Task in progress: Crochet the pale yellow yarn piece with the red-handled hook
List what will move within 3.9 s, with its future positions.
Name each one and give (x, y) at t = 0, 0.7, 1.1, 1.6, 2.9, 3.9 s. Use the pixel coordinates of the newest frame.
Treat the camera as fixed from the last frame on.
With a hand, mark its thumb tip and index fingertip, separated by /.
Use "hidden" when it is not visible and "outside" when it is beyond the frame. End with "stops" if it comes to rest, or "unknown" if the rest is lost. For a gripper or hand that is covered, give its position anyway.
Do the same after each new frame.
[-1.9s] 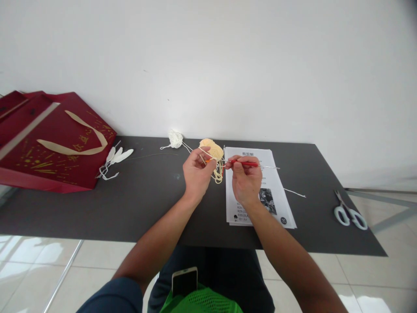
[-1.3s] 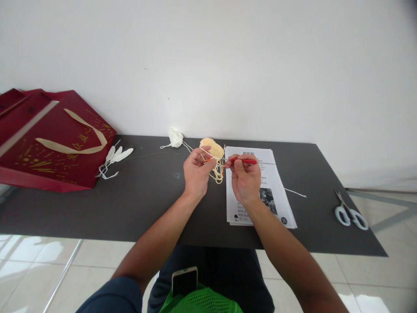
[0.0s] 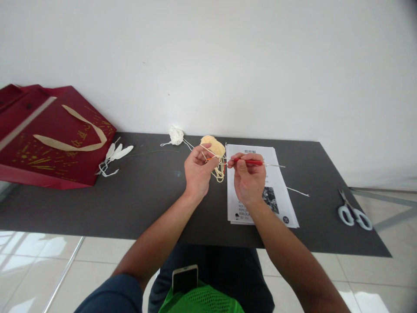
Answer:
red-handled crochet hook: (251, 163) (250, 166) (240, 177) (236, 174) (249, 157) (243, 158)
left hand: (219, 158)/(211, 146) (219, 157)/(205, 143) (217, 156)/(205, 145) (216, 156)/(210, 144) (220, 164)/(218, 147) (221, 158)/(207, 133)
right hand: (240, 160)/(244, 159) (235, 163)/(241, 162) (228, 170)/(227, 169) (222, 169)/(223, 166) (240, 156)/(243, 156) (236, 155)/(236, 156)

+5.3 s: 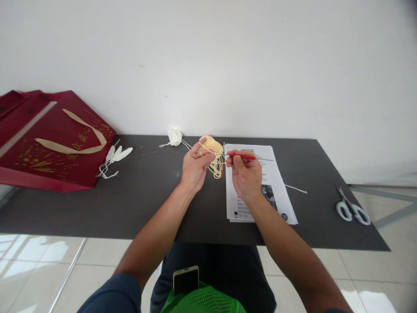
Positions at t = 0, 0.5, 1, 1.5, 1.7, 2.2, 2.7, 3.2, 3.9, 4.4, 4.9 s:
red-handled crochet hook: (245, 156) (248, 158) (248, 158) (247, 158) (246, 157) (237, 157) stops
pale yellow crochet piece: (215, 156) (214, 160) (213, 163) (212, 164) (212, 164) (217, 160) stops
left hand: (217, 154)/(208, 139) (217, 159)/(210, 141) (213, 164)/(214, 149) (212, 168)/(215, 156) (212, 167)/(215, 157) (221, 159)/(219, 148) (221, 159)/(206, 135) (221, 159)/(213, 141) (220, 159)/(212, 142) (222, 158)/(211, 141) (223, 159)/(213, 143)

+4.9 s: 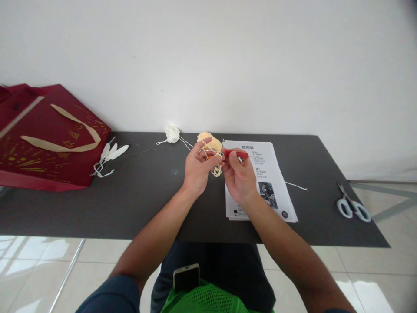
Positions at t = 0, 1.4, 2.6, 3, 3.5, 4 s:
red-handled crochet hook: (238, 155) (249, 156) (235, 177) (236, 174) (250, 160) (253, 156)
pale yellow crochet piece: (219, 156) (214, 156) (212, 154) (210, 153) (214, 156) (216, 158)
left hand: (222, 156)/(212, 140) (218, 155)/(207, 140) (213, 153)/(202, 143) (212, 152)/(206, 138) (216, 155)/(206, 136) (218, 159)/(209, 133)
right hand: (233, 151)/(233, 152) (238, 154)/(243, 153) (221, 168)/(220, 166) (220, 168)/(220, 165) (234, 157)/(240, 156) (240, 155)/(247, 154)

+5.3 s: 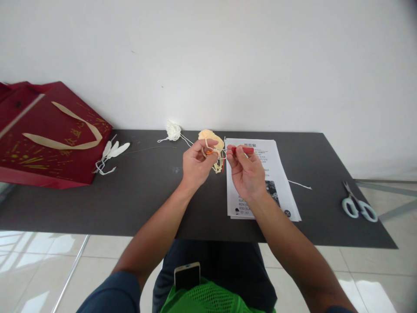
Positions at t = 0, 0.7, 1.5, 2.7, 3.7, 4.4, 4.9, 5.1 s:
pale yellow crochet piece: (215, 153) (217, 154) (217, 153) (213, 151) (209, 160) (209, 161) (211, 157) (214, 155)
left hand: (219, 153)/(216, 145) (221, 153)/(206, 127) (222, 153)/(209, 131) (217, 150)/(208, 133) (211, 162)/(213, 147) (211, 162)/(212, 153) (214, 159)/(213, 151) (219, 155)/(216, 153)
right hand: (238, 146)/(238, 149) (237, 147)/(236, 149) (231, 152)/(234, 148) (239, 149)/(241, 149) (237, 156)/(242, 155) (234, 152)/(236, 153) (232, 150)/(233, 152) (232, 149)/(233, 152)

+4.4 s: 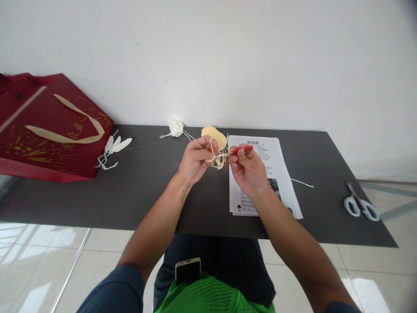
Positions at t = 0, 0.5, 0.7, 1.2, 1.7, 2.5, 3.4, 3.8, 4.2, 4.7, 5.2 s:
pale yellow crochet piece: (213, 156) (215, 153) (217, 151) (220, 151) (221, 153) (225, 154) (224, 154) (228, 153) (228, 153) (225, 151) (229, 153)
left hand: (215, 157)/(216, 149) (218, 154)/(217, 147) (223, 151)/(220, 149) (224, 152)/(217, 127) (224, 155)/(221, 129) (234, 157)/(222, 132) (230, 155)/(223, 132) (232, 155)/(223, 136) (231, 152)/(221, 140) (228, 153)/(219, 139) (235, 156)/(223, 140)
right hand: (238, 148)/(240, 150) (237, 145)/(237, 148) (237, 145)/(237, 149) (235, 145)/(236, 150) (235, 146)/(235, 149) (232, 152)/(240, 149) (228, 153)/(238, 149) (233, 149)/(243, 147) (232, 150)/(243, 148) (230, 152)/(238, 149) (234, 150)/(245, 148)

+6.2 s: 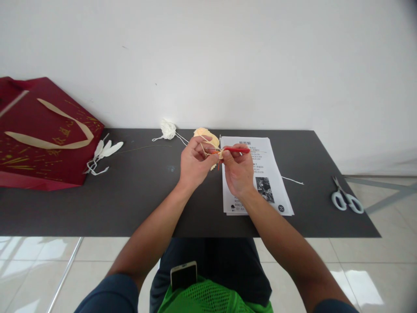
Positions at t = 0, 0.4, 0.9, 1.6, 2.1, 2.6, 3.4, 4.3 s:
red-handled crochet hook: (237, 150) (233, 151) (220, 151) (224, 154) stops
pale yellow crochet piece: (219, 155) (218, 154) (207, 151) (214, 152) stops
left hand: (221, 155)/(211, 140) (220, 153)/(210, 142) (211, 148)/(203, 139) (217, 154)/(211, 139) (219, 158)/(215, 142) stops
right hand: (223, 151)/(233, 148) (223, 151)/(230, 149) (219, 150)/(213, 157) (217, 155)/(216, 152) (217, 153)/(220, 154) (216, 156)/(215, 155) (218, 154)/(216, 151) (216, 154)/(217, 154)

